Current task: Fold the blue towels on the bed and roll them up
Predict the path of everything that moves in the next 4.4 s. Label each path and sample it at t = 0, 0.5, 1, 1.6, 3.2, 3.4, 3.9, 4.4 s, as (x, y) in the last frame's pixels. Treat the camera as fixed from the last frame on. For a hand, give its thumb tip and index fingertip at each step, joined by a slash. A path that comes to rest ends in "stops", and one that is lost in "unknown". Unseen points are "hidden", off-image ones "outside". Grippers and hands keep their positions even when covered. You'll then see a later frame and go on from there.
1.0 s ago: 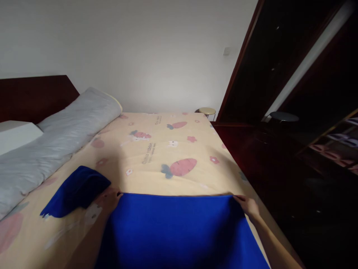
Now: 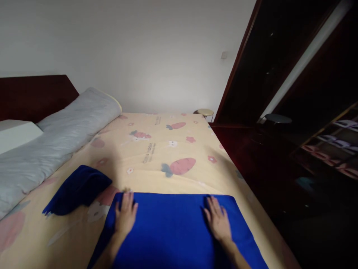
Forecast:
left hand: (135, 206)/(134, 194) (114, 237)/(115, 221) (145, 241)/(144, 224) (166, 245)/(165, 227) (163, 247)/(161, 228) (119, 252)/(115, 235) (172, 244)/(173, 225) (134, 234)/(133, 219)
right hand: (204, 211)/(207, 200) (243, 249)/(243, 231) (190, 249)/(191, 230) (183, 250)/(182, 230) unknown

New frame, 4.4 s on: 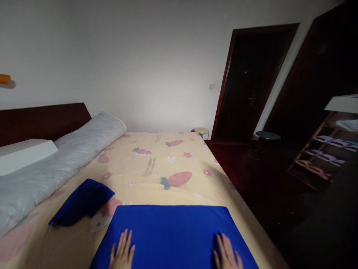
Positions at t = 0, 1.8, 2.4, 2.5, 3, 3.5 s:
blue towel: (173, 241) (174, 246) (172, 237) (172, 233) (169, 230) outside
left hand: (133, 247)/(132, 231) (174, 205)/(174, 205) unknown

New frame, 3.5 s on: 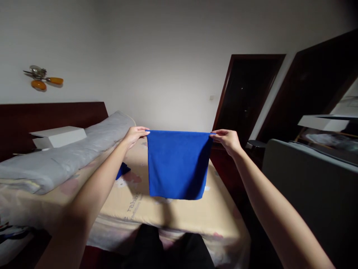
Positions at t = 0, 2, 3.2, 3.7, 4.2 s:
blue towel: (178, 164) (172, 187) (172, 196) stops
left hand: (151, 134)/(149, 131) (156, 198)/(152, 200) (162, 205)/(166, 195) (163, 206)/(165, 195) (161, 199)/(163, 189)
right hand: (207, 135)/(210, 133) (190, 197)/(194, 200) (175, 208)/(176, 200) (180, 212)/(186, 202) (184, 206)/(187, 198)

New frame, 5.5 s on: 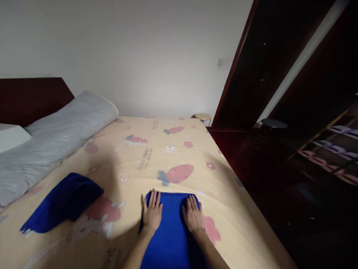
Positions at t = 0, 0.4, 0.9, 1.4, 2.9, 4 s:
left hand: (162, 205)/(162, 194) (153, 205)/(153, 194) outside/(163, 261) outside outside unknown
right hand: (181, 208)/(184, 198) (186, 207)/(189, 196) outside/(184, 262) outside outside outside

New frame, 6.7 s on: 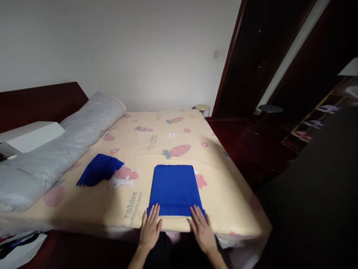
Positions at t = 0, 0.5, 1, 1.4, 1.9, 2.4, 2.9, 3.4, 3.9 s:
left hand: (162, 219)/(162, 205) (174, 222)/(176, 208) (151, 218)/(159, 208) (147, 209)/(154, 208) (165, 202)/(171, 193) (167, 206)/(173, 195) (157, 205)/(164, 197) (170, 220)/(174, 207) (168, 212)/(171, 201)
right hand: (187, 222)/(187, 208) (185, 220)/(182, 206) (200, 217)/(195, 208) (200, 209)/(195, 206) (183, 204)/(178, 197) (181, 208)/(179, 196) (194, 204)/(191, 196) (184, 218)/(180, 207) (183, 212)/(181, 202)

